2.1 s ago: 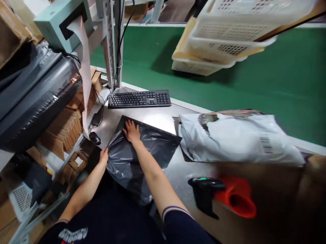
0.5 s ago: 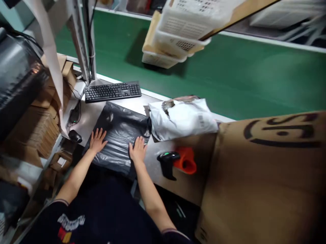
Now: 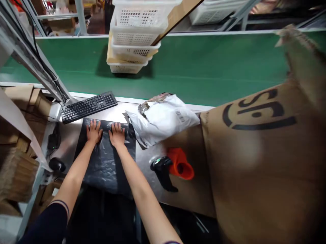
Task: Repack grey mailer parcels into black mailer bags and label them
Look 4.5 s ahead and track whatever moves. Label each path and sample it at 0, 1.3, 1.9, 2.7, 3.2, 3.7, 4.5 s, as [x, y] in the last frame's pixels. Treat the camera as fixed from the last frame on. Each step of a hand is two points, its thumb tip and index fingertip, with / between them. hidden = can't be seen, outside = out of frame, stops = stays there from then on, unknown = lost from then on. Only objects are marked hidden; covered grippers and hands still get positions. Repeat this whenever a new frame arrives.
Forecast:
black mailer bag: [106, 156] [109, 147] [114, 154] [119, 145] stops
small round tape measure: hidden hidden hidden outside outside hidden [115, 203]
left hand: [102, 128]/[100, 121] [96, 143]/[90, 134] [96, 131]/[94, 122] [81, 172]/[71, 158] unknown
right hand: [110, 130]/[112, 123] [123, 151]/[132, 144] [128, 133]/[134, 127] unknown

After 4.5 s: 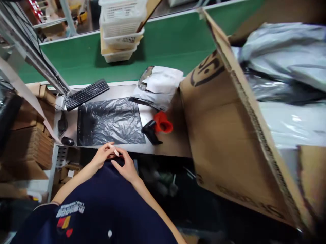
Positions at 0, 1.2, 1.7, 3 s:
small round tape measure: [115, 152] [123, 147] [120, 143] [124, 147]
left hand: [117, 149]/[116, 143] [116, 97]/[115, 98] [118, 95]/[117, 96] [118, 94]/[117, 94]
right hand: [113, 157]/[114, 149] [121, 147]/[122, 145] [118, 143]/[119, 142] [122, 149]/[124, 146]

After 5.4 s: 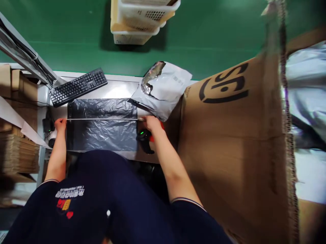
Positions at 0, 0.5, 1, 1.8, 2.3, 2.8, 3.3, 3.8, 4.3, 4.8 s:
small round tape measure: [142, 120] [141, 121] [142, 121] [141, 122] [140, 122] [141, 121] [140, 121] [135, 120] [119, 127] [95, 142]
left hand: [65, 119]/[66, 120] [66, 121]/[67, 121] [66, 120]/[67, 122] [66, 121]/[67, 122] [65, 121]/[65, 122] [65, 120]/[65, 121] [65, 120]/[65, 121] [66, 112]/[65, 113] [68, 119]/[67, 118] [52, 165]/[57, 163]
right hand: [145, 122]/[141, 118] [143, 124]/[142, 120] [143, 124]/[142, 120] [143, 124]/[143, 120] [144, 125]/[142, 121] [143, 123]/[142, 121] [143, 122]/[142, 122] [135, 122]/[132, 117] [117, 126]/[116, 122] [91, 146]/[91, 140]

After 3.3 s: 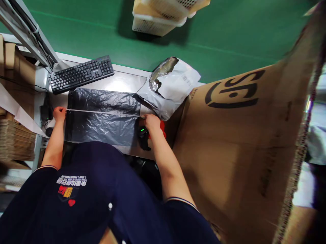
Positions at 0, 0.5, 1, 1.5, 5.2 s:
small round tape measure: [143, 117] [140, 115] [125, 121] [97, 135] hidden
left hand: [65, 109]/[64, 110] [66, 101]/[66, 102] [72, 108]/[70, 108] [52, 155]/[56, 154] unknown
right hand: [146, 118]/[144, 118] [139, 118]/[136, 112] [121, 120]/[120, 116] [94, 138]/[93, 132] [108, 143]/[106, 140]

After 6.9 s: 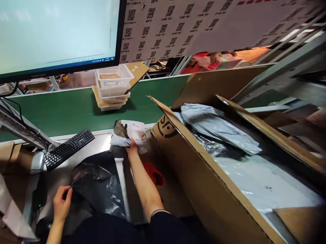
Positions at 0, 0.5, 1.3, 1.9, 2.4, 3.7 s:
black mailer bag: [97, 190] [92, 157] [118, 166] [129, 170] stops
torn grey mailer parcel: [130, 136] [97, 194] [89, 179] [95, 184] [96, 183] [92, 177]
left hand: [71, 189]/[71, 190] [67, 155]/[63, 153] unknown
right hand: [131, 138]/[126, 140] [102, 198]/[103, 198] [146, 219]/[146, 213] [151, 197]/[150, 181] [138, 198]/[138, 187] [103, 189]/[103, 180]

